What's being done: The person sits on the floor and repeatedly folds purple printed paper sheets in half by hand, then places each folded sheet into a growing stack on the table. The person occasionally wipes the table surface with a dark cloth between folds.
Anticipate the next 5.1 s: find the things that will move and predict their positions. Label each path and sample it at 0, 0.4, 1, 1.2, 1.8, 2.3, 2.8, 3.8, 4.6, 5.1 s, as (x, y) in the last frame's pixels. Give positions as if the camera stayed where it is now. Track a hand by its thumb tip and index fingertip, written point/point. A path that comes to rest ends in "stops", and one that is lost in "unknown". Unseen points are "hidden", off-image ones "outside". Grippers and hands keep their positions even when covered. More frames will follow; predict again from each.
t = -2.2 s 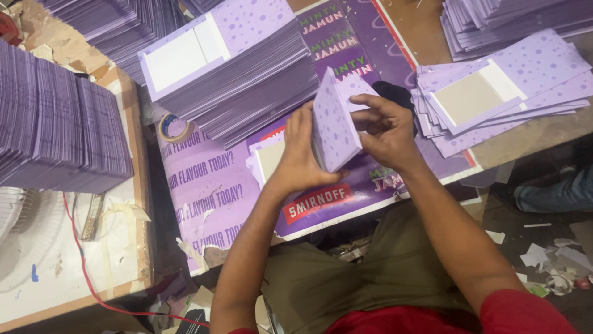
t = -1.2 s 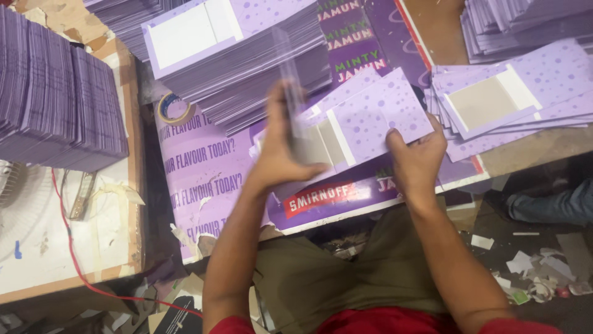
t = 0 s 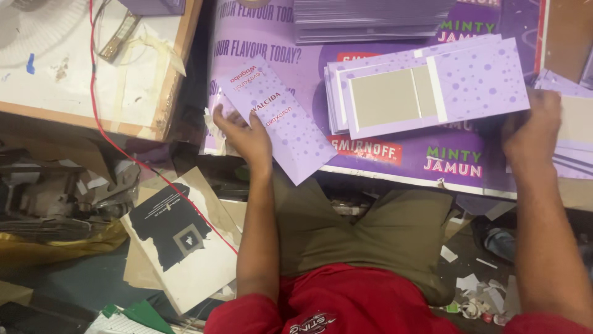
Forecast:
dark cloth: (517, 121) hidden hidden hidden (417, 168) (500, 170) (494, 215) (336, 131) (335, 134) (237, 150)
purple dotted sheet with grey panel: (276, 121) (282, 119) (282, 119) (282, 119) (282, 119) (282, 119) (282, 119) (323, 95) (324, 100) (315, 123)
purple dotted sheet with grey panel: (435, 90) (435, 90) (419, 81) (413, 75) (415, 74) (486, 70) (517, 53) stops
stack of purple dotted sheets: (417, 93) (417, 93) (411, 90) (407, 85) (412, 93) (477, 85) (494, 67) stops
left hand: (253, 117)/(223, 108) (294, 144)/(281, 135) (443, 110)/(487, 103) (438, 130)/(467, 108) (320, 61)/(331, 68) (443, 166)/(421, 134) (454, 230)/(446, 173) (394, 132)/(392, 116) (372, 141)/(371, 137) (216, 145)/(221, 131)

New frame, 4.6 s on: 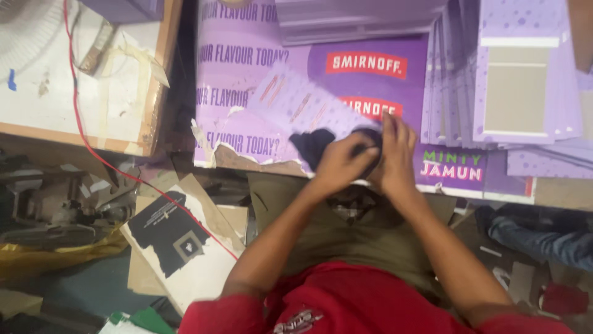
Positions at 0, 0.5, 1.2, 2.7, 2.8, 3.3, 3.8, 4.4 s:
dark cloth: (326, 148) (223, 172) (218, 127) (222, 146) stops
purple dotted sheet with grey panel: (315, 111) (307, 135) (305, 136) (317, 122) (314, 119) (318, 123) (356, 129) (328, 123)
left hand: (366, 152)/(365, 147) (204, 162)/(210, 148) (249, 100)/(242, 85) (305, 115)/(271, 85) (300, 113)/(275, 88) (289, 100)/(275, 86) (329, 115)/(325, 103) (296, 106)/(289, 84)
right hand: (357, 164)/(390, 111) (372, 169)/(364, 149) (350, 184)/(367, 139) (318, 152)/(314, 127) (318, 152)/(314, 128) (317, 150)/(314, 124) (320, 150)/(319, 133) (323, 148)/(321, 129)

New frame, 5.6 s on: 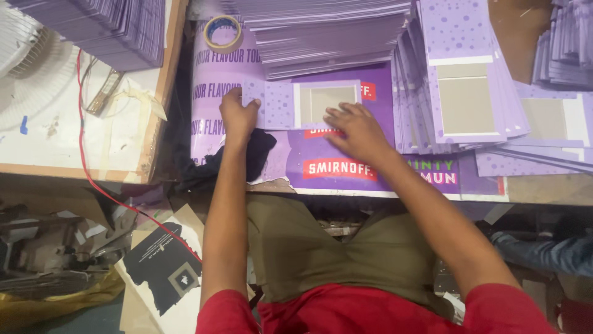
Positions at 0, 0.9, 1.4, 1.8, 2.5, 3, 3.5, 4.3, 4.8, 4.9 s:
dark cloth: (243, 158) (243, 158) (243, 158) (229, 148) (163, 142) (307, 159) (235, 140) (282, 160) (261, 162) (220, 178)
purple dotted sheet with grey panel: (296, 105) (313, 116) (307, 100) stops
purple dotted sheet with grey panel: (461, 63) (465, 74) (474, 65) (513, 124) (316, 154) (323, 152) (323, 148) (324, 176) (337, 168) (337, 157)
left hand: (263, 103)/(255, 93) (256, 103)/(243, 98) (250, 100)/(242, 99) (261, 157)/(237, 131) (188, 156)/(162, 154) (355, 159)/(358, 132) (243, 164)/(233, 144) (306, 170)/(303, 143) (275, 196)/(265, 170) (245, 206)/(220, 183)
right hand: (325, 141)/(323, 122) (432, 118)/(502, 92) (507, 99)/(519, 87) (513, 183)/(507, 157) (349, 141)/(336, 132) (366, 174)/(372, 138) (365, 179)/(366, 118) (370, 189)/(350, 152) (370, 180)/(366, 139) (367, 171)/(372, 130)

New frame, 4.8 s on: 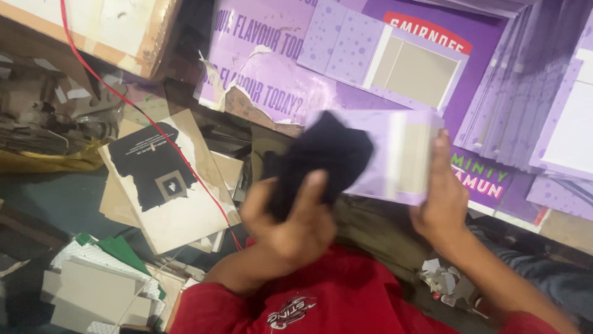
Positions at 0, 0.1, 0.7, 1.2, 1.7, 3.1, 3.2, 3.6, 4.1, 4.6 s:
dark cloth: (320, 165) (256, 181) (336, 141) (246, 55) (244, 70) stops
purple dotted sheet with grey panel: (385, 156) (393, 145) (378, 146) (364, 132) (369, 114) (380, 122) (369, 114) (382, 135) (365, 128) (363, 128)
left hand: (313, 194)/(315, 165) (274, 205)/(252, 180) (355, 152)/(367, 126) (264, 65)/(255, 34) (336, 104)/(313, 83) (333, 118)/(327, 92) (309, 103)/(308, 91) (323, 110)/(320, 102) (303, 94)/(298, 91) (302, 96)/(297, 92)
right hand: (417, 181)/(443, 139) (420, 172)/(461, 134) (376, 174)/(407, 122) (372, 180)/(403, 120) (357, 171)/(357, 129) (356, 171)/(351, 126) (350, 170)/(346, 122) (332, 155)/(333, 115) (336, 157)/(333, 104) (329, 160)/(317, 120)

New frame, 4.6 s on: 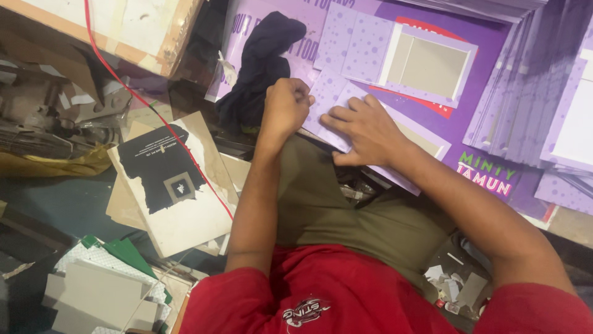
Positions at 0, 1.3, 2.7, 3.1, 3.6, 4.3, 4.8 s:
purple dotted sheet with grey panel: (371, 130) (397, 60) (396, 56) stops
purple dotted sheet with white panel: (576, 88) (576, 88) outside outside (482, 133) (396, 131) (409, 128)
left hand: (312, 98)/(307, 94) (320, 51)/(314, 48) (316, 41)/(312, 43) (318, 42)/(314, 43) (298, 85)/(353, 66) (327, 117)/(319, 107) (374, 151)/(374, 134)
right hand: (337, 160)/(326, 121) (381, 116)/(389, 43) (550, 136)/outside outside (459, 217)/(504, 150) (375, 171)/(365, 131) (381, 175)/(370, 141)

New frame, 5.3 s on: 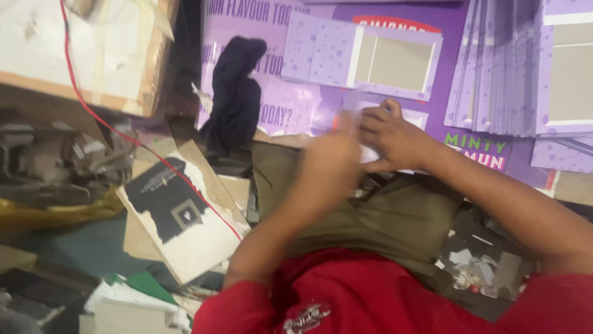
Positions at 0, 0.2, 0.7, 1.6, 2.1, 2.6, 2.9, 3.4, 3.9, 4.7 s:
purple dotted sheet with white panel: (375, 125) (367, 127) (345, 126) (342, 122) (333, 123) (334, 125) (331, 121) (328, 125) stops
left hand: (358, 152)/(348, 127) (380, 147)/(374, 132) (279, 125)/(271, 116) (290, 128)/(267, 129) stops
right hand: (364, 170)/(350, 135) (367, 174)/(352, 139) (331, 164)/(313, 128) (319, 157)/(303, 134) (317, 159)/(298, 140) (311, 170)/(291, 163) (307, 153)/(295, 142) (303, 149)/(293, 140) (302, 160)/(294, 151) (302, 143)/(293, 132)

